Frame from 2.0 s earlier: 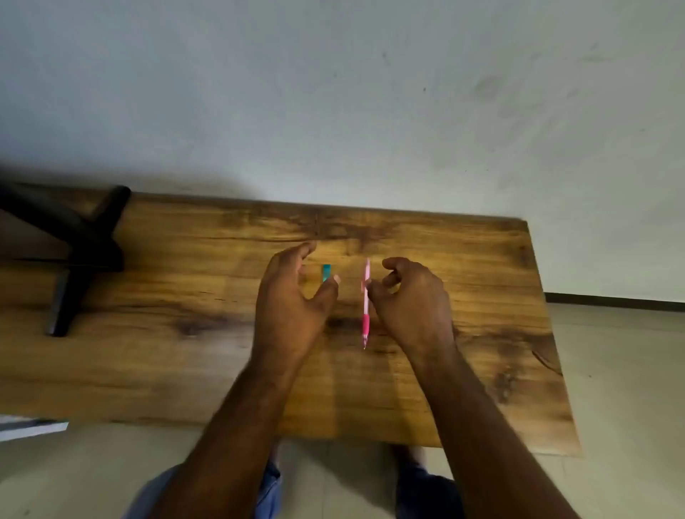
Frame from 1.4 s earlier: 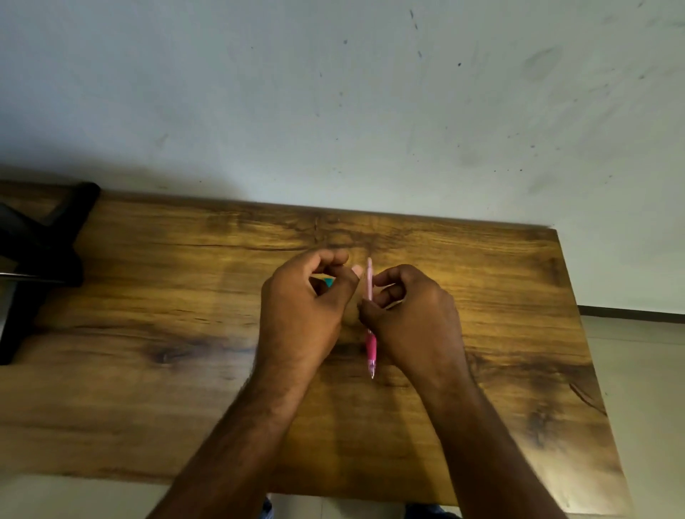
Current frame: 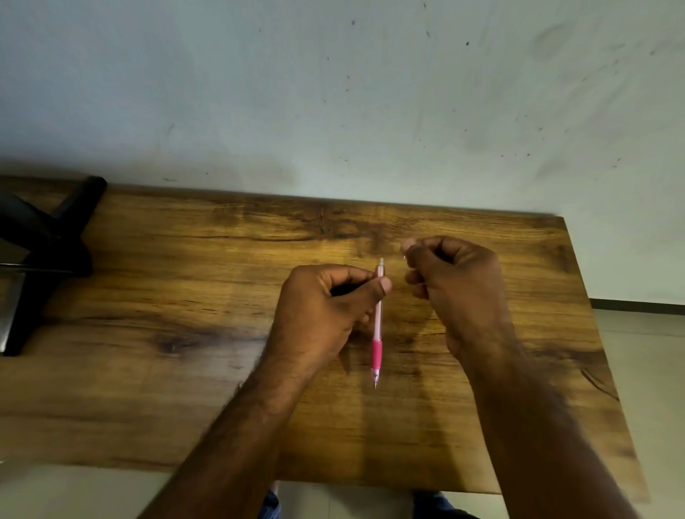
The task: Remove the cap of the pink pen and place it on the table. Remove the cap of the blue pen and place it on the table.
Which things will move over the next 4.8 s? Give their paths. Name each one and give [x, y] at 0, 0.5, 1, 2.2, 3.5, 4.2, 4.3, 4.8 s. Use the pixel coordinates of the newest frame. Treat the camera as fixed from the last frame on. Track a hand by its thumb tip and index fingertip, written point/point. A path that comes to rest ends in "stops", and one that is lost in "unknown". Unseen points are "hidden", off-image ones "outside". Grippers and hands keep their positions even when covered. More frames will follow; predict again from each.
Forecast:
pink mechanical pencil: [378, 322] [373, 318] [377, 320] [372, 330] [364, 309] [372, 320] stops
translucent pink pencil cap: [405, 250] [389, 290] hidden hidden hidden hidden hidden hidden
teal lead refill case: hidden hidden hidden hidden [333, 287] [368, 287] [369, 287] [347, 299]
small teal case cap: hidden hidden hidden hidden [333, 272] [384, 273] [385, 273] [367, 283]
left hand: [385, 283]/[382, 282] [378, 280]/[379, 280] [383, 284]/[380, 282] [382, 286]/[380, 288] [349, 288]/[327, 292] [390, 290]/[369, 286] [386, 292]/[369, 283] [364, 304]/[355, 287]
right hand: [411, 239]/[407, 249] [392, 273]/[395, 280] [387, 257]/[386, 266] [402, 278]/[414, 297] [360, 314]/[370, 311] [389, 263]/[394, 259] [389, 263]/[393, 259] [370, 280]/[371, 275]

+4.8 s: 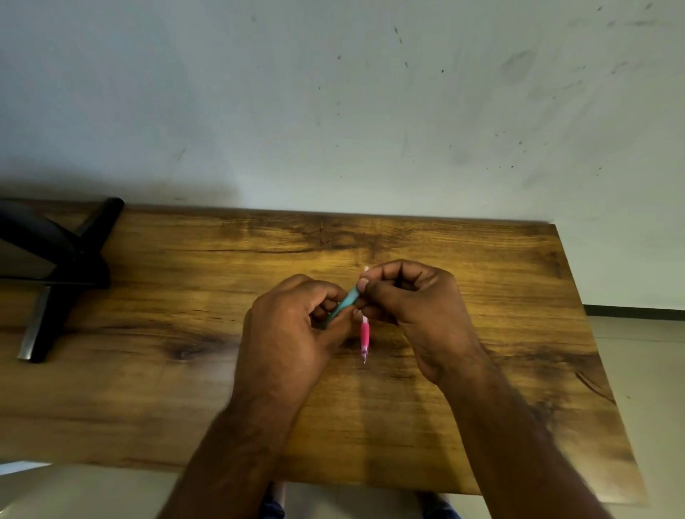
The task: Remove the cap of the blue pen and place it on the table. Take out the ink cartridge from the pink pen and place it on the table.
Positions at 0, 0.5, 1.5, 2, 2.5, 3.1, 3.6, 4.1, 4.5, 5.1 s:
teal lead refill case: [342, 305] [338, 298] [315, 286] [311, 288] [322, 263] [312, 255] [317, 276] [323, 284] stops
small teal case cap: [360, 289] [359, 282] hidden hidden [331, 305] [331, 305] [331, 305] [331, 305] hidden hidden
thin pencil lead: hidden hidden hidden hidden hidden hidden [378, 266] [369, 273] [363, 282] [371, 267]
left hand: [358, 309]/[350, 294] [353, 302]/[346, 286] [330, 294]/[323, 280] [335, 291]/[331, 266] [325, 267]/[315, 224] [314, 259]/[301, 226] [315, 271]/[313, 264] [320, 278]/[313, 271] [358, 290]/[354, 266] [355, 272]/[355, 269]
right hand: [364, 287]/[365, 282] [363, 277]/[366, 274] [340, 299]/[337, 293] [351, 280]/[347, 274] [349, 284]/[342, 271] [346, 282]/[345, 269] [395, 272]/[403, 251] [389, 277]/[399, 253] [382, 284]/[396, 242] [381, 277]/[377, 269]

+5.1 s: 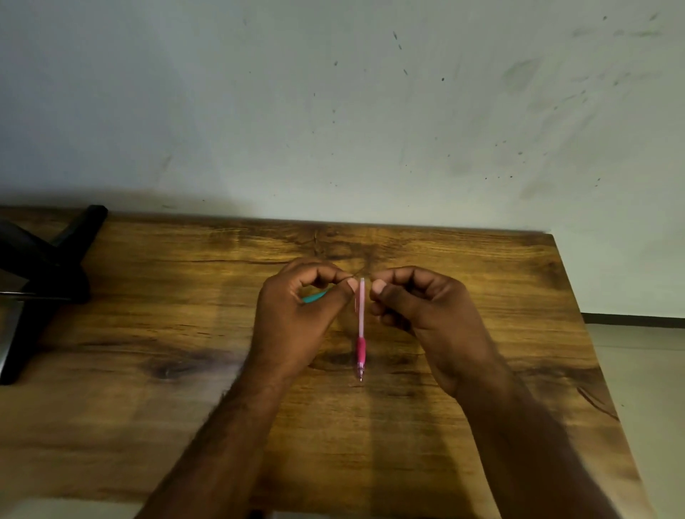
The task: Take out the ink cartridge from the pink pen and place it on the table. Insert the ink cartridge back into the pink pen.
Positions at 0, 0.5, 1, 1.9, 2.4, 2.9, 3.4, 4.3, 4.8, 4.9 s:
pink mechanical pencil: [361, 327] [361, 327] [368, 317] [376, 289] [370, 284] [366, 286] [353, 283] [347, 288] [356, 289] [357, 289]
small white pencil eraser: [396, 312] [396, 312] [396, 312] [396, 312] [396, 312] [396, 312] [396, 312] [398, 287] [399, 272] [396, 273]
thin pencil lead: [367, 279] [386, 279] [404, 278] [424, 251] [414, 255] [411, 258] hidden hidden hidden hidden
left hand: [350, 284]/[350, 281] [373, 294]/[372, 285] [387, 306]/[354, 319] [373, 298]/[366, 278] [367, 292]/[359, 273] [364, 294]/[357, 276] [353, 291]/[348, 273] [350, 296]/[347, 279] [353, 298]/[350, 283] [354, 299]/[351, 283]
right hand: [377, 290]/[373, 281] [386, 283]/[383, 284] [420, 273]/[413, 277] [440, 249]/[432, 253] [431, 252]/[425, 253] [408, 265]/[402, 267] [415, 269]/[412, 250] [395, 310]/[392, 307] [406, 273]/[407, 270] [401, 277]/[400, 273]

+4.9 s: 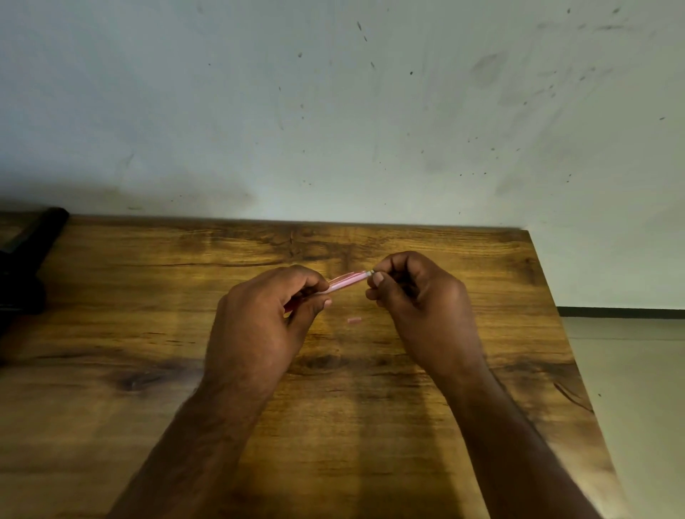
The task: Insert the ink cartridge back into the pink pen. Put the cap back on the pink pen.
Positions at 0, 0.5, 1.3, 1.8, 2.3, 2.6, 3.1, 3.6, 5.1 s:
pink mechanical pencil: [325, 290] [325, 293] [326, 297] [328, 300] [321, 295] [320, 296] [323, 295] [323, 296] [352, 314]
translucent pink pencil cap: [354, 320] [354, 320] [354, 320] [354, 320] [349, 321] [375, 282] [377, 280] [368, 283] [348, 260]
small white pencil eraser: [372, 272] [371, 281] [372, 285] [371, 290] [364, 284] [364, 283] [368, 283] hidden hidden
left hand: [330, 300]/[326, 284] [325, 299]/[326, 288] [328, 302]/[327, 291] [328, 304]/[329, 296] [322, 299]/[324, 290] [322, 299]/[323, 289] [326, 301]/[326, 291] [325, 301]/[324, 291] [334, 306]/[352, 298]
right hand: [378, 276]/[377, 272] [388, 283]/[376, 278] [391, 284]/[375, 279] [393, 291]/[371, 283] [347, 319]/[344, 307] [380, 285]/[378, 275] [385, 280]/[381, 273] [378, 287]/[375, 277] [352, 309]/[357, 288]

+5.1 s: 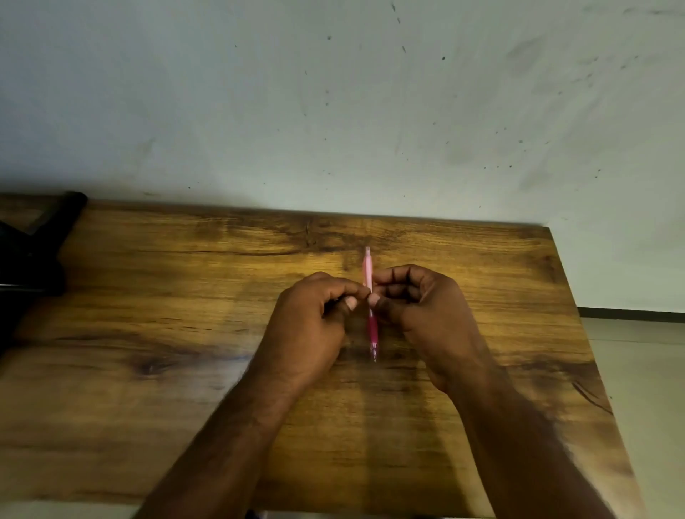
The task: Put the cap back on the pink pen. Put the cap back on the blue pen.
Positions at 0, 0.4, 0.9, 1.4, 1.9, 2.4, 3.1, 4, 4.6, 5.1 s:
pink mechanical pencil: [371, 306] [372, 305] [374, 313] [374, 313] [374, 313] [374, 313] [374, 313] [373, 312] [401, 276] [424, 285]
translucent pink pencil cap: [367, 251] [371, 262] [372, 261] [372, 261] [372, 261] [372, 261] [372, 261] [370, 262] [424, 223] [475, 256]
teal lead refill case: hidden [313, 289] [307, 292] [310, 291] [328, 284] [343, 285] [338, 293] [317, 293] [317, 298] [317, 303]
small teal case cap: [320, 313] [320, 313] [314, 314] [343, 293] [373, 272] [374, 268] [367, 282] [317, 273] hidden hidden
left hand: [352, 298]/[371, 290] [299, 277]/[307, 269] [290, 283]/[297, 275] [297, 284]/[300, 271] [335, 292]/[327, 277] [347, 293]/[340, 275] [346, 296]/[339, 281] [333, 292]/[313, 289] [337, 263]/[328, 276] [339, 267]/[342, 269]
right hand: [370, 301]/[376, 280] [369, 305]/[369, 283] [310, 322]/[315, 308] [326, 321]/[318, 312] [376, 278]/[379, 264] [381, 274]/[381, 262] [377, 288]/[375, 273] [366, 293]/[370, 275] [401, 260]/[394, 251] [482, 243]/[455, 270]

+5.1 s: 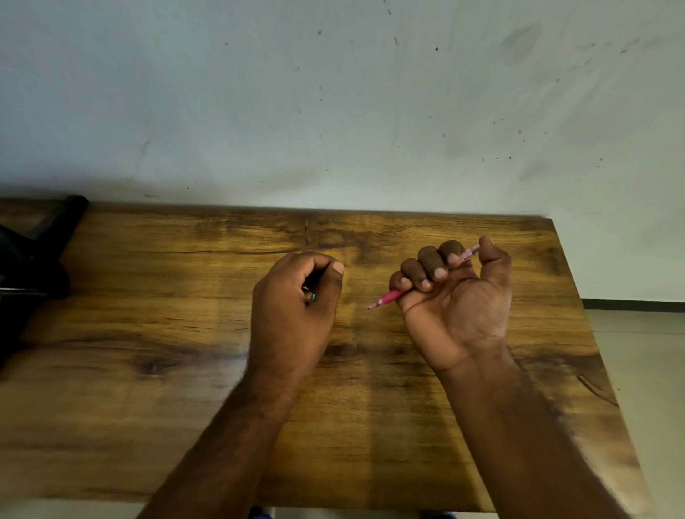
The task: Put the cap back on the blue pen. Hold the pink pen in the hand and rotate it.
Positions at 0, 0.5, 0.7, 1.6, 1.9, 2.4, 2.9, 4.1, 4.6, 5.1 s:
right hand: [481, 236]/[454, 264] [490, 239]/[465, 260] [482, 237]/[446, 245] [472, 243]/[445, 261] [468, 243]/[449, 258] [481, 242]/[455, 257] [475, 243]/[452, 259] [476, 247]/[455, 261] stops

